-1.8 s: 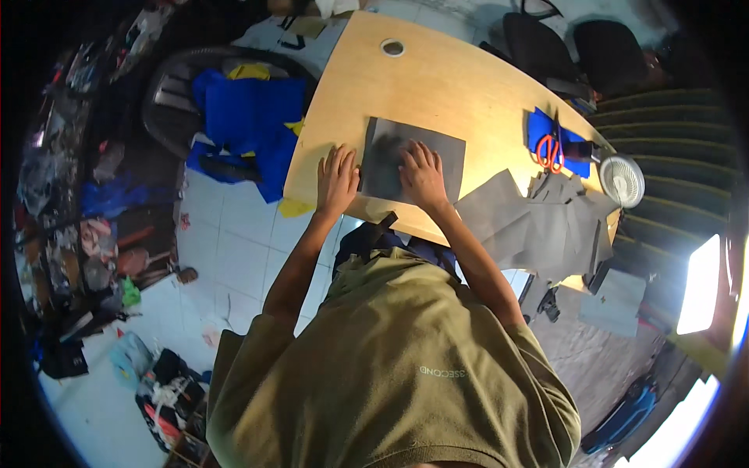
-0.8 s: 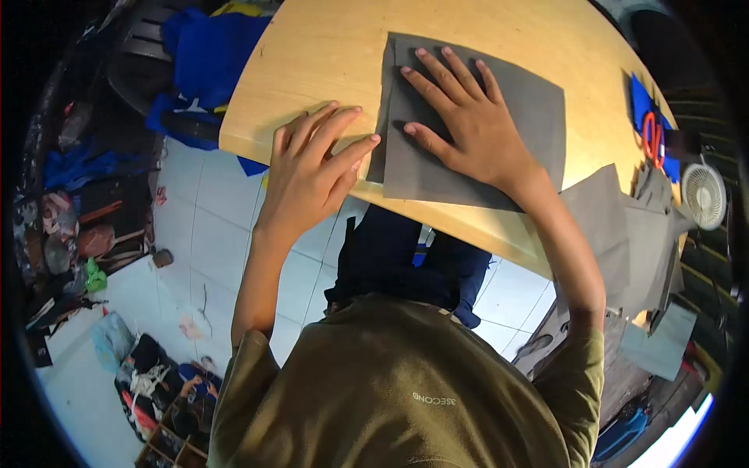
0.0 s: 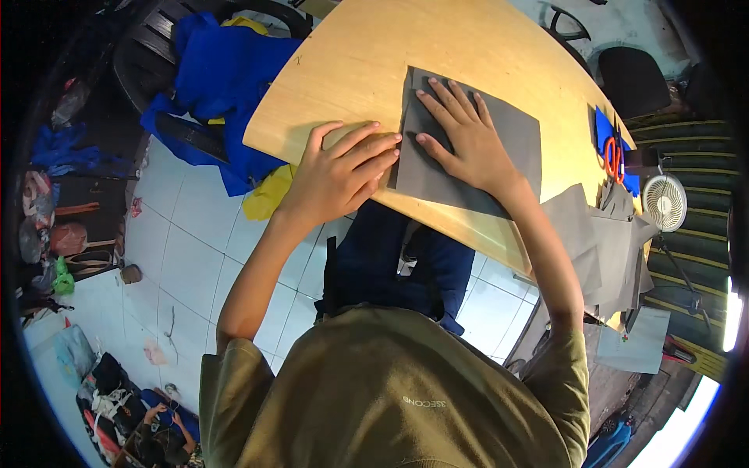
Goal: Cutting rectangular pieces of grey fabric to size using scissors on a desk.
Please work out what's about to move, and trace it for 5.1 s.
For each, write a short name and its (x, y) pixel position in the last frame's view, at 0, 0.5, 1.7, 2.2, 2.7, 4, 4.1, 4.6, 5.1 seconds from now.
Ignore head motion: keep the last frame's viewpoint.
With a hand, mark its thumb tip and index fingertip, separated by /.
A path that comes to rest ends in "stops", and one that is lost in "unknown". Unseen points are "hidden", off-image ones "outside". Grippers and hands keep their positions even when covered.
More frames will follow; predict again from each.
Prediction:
grey rectangular fabric piece: (472, 144) (472, 141) (471, 135) (476, 140) (477, 145) (470, 134) (467, 130) stops
left hand: (375, 171)/(392, 155) (379, 170)/(393, 153) (392, 138)/(394, 87) (377, 186)/(378, 171) (376, 187)/(380, 170) (371, 187)/(384, 172) (372, 186)/(385, 171) (377, 104)/(384, 88) (388, 109)/(387, 86)
right hand: (421, 138)/(424, 93) (420, 136)/(423, 90) (419, 132)/(418, 87) (417, 158)/(404, 124) (421, 197)/(408, 174) (428, 122)/(420, 91) (427, 101)/(421, 71) (421, 103)/(413, 72) (418, 104)/(410, 72)

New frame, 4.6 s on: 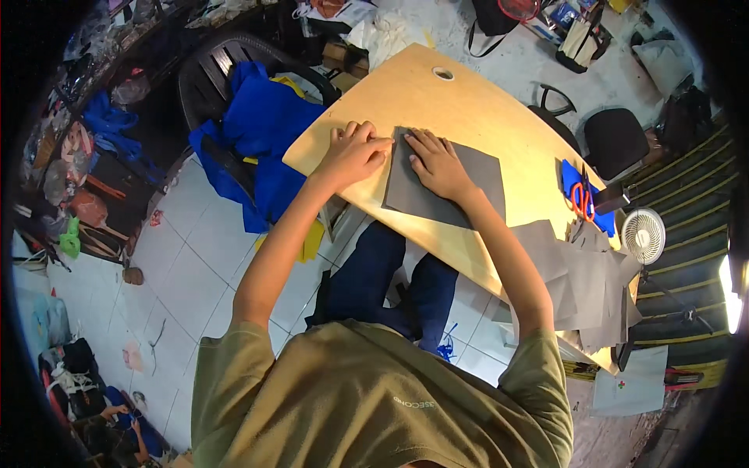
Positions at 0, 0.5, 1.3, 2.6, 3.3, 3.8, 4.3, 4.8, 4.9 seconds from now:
left hand: (380, 155)/(387, 145) (388, 159)/(389, 144) (393, 184)/(389, 139) (396, 189)/(393, 165) (448, 182)/(447, 154) (450, 190)/(451, 163) (451, 192)/(452, 165) unknown
right hand: (413, 158)/(409, 135) (411, 158)/(407, 135) (407, 163)/(407, 134) (419, 171)/(421, 137) (444, 169)/(448, 136) (482, 218)/(480, 198) (492, 223)/(492, 210) stops

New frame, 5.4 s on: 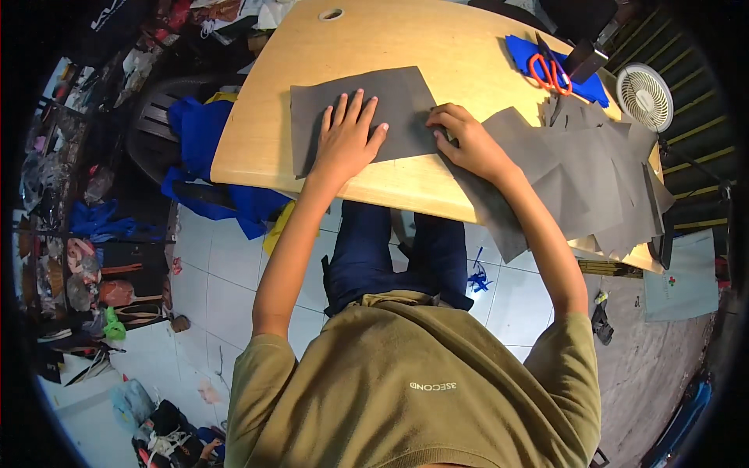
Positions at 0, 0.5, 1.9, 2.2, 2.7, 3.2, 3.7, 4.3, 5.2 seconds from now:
grey rectangular fabric piece: (501, 197) (501, 197) (501, 197) (501, 197) (500, 166) (433, 83) (387, 117) (376, 114) (369, 115)
right hand: (439, 134)/(432, 123) (447, 139)/(417, 130) (447, 136)/(415, 129) (489, 115)/(489, 96) (513, 105)/(515, 97) (452, 27)/(447, 22) (363, 83)/(361, 78) (349, 75)/(348, 54) (357, 107)/(356, 83)

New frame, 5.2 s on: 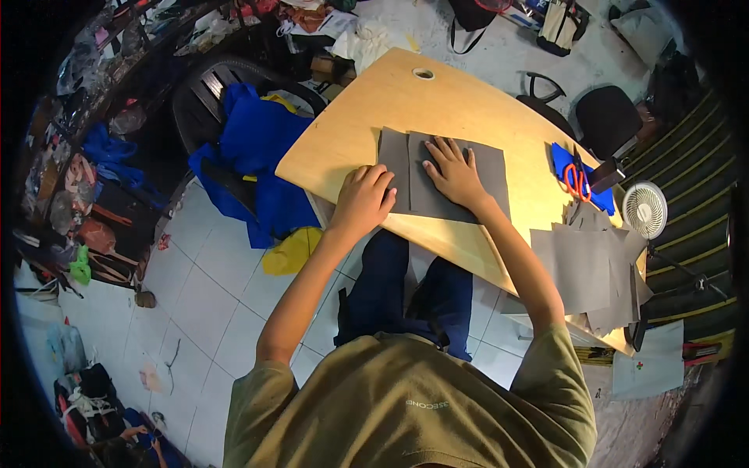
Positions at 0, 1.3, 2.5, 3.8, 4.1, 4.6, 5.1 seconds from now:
grey rectangular fabric piece: (458, 178) hidden (435, 180) (440, 182) (445, 182) stops
left hand: (393, 191)/(390, 176) (371, 198)/(376, 192) (374, 197)/(372, 192) (373, 201)/(376, 190) (383, 180)/(384, 161) (413, 158)/(395, 132) (409, 176)/(401, 150)

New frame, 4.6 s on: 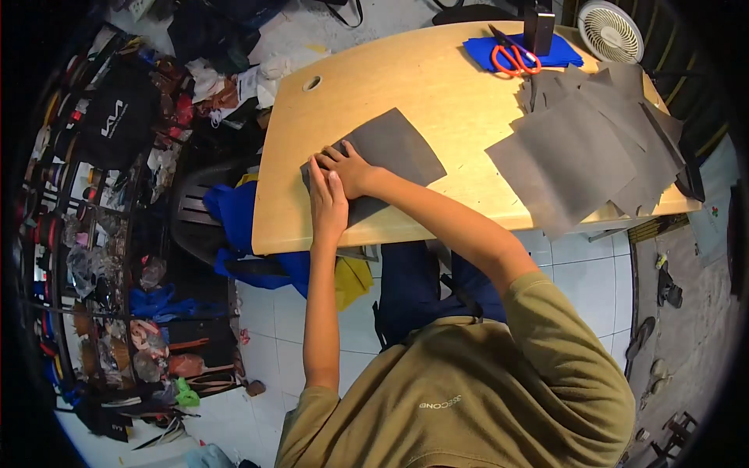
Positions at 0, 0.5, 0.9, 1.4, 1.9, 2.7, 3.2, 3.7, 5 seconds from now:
orange-handled scissors: (511, 53) (511, 53) (511, 53) (511, 53) (505, 47) (505, 53) (496, 38) (516, 159) (451, 231)
left hand: (332, 171)/(312, 158) (350, 181)/(333, 164) (382, 161)/(356, 135) (396, 164)/(371, 141) unknown
right hand: (325, 193)/(312, 166) (369, 144)/(356, 132) (371, 145)/(356, 132) (377, 121)/(357, 104) (506, 68)/(504, 57) (510, 63)/(517, 53) (510, 55)/(508, 40) (556, 173)/(516, 152) (451, 238)/(460, 228)

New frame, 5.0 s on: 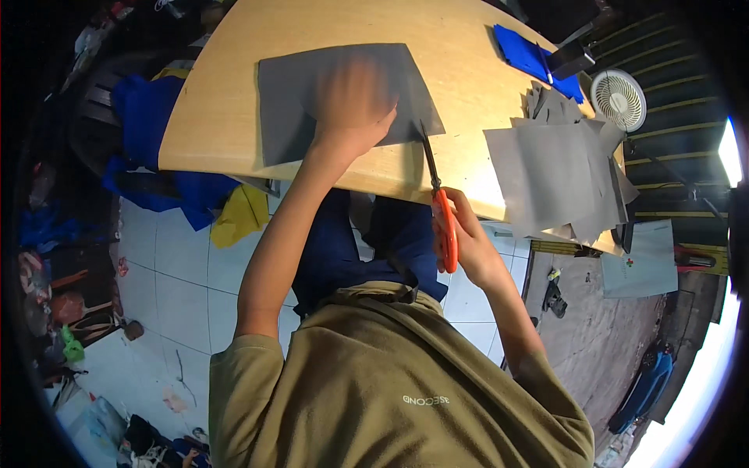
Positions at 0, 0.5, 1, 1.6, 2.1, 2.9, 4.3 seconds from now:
right hand: (431, 207)/(429, 197) (439, 197)/(430, 202) (440, 193)/(428, 204) (439, 195)/(429, 205) (435, 192)/(433, 206) (435, 197)/(443, 213) (439, 165)/(434, 194)

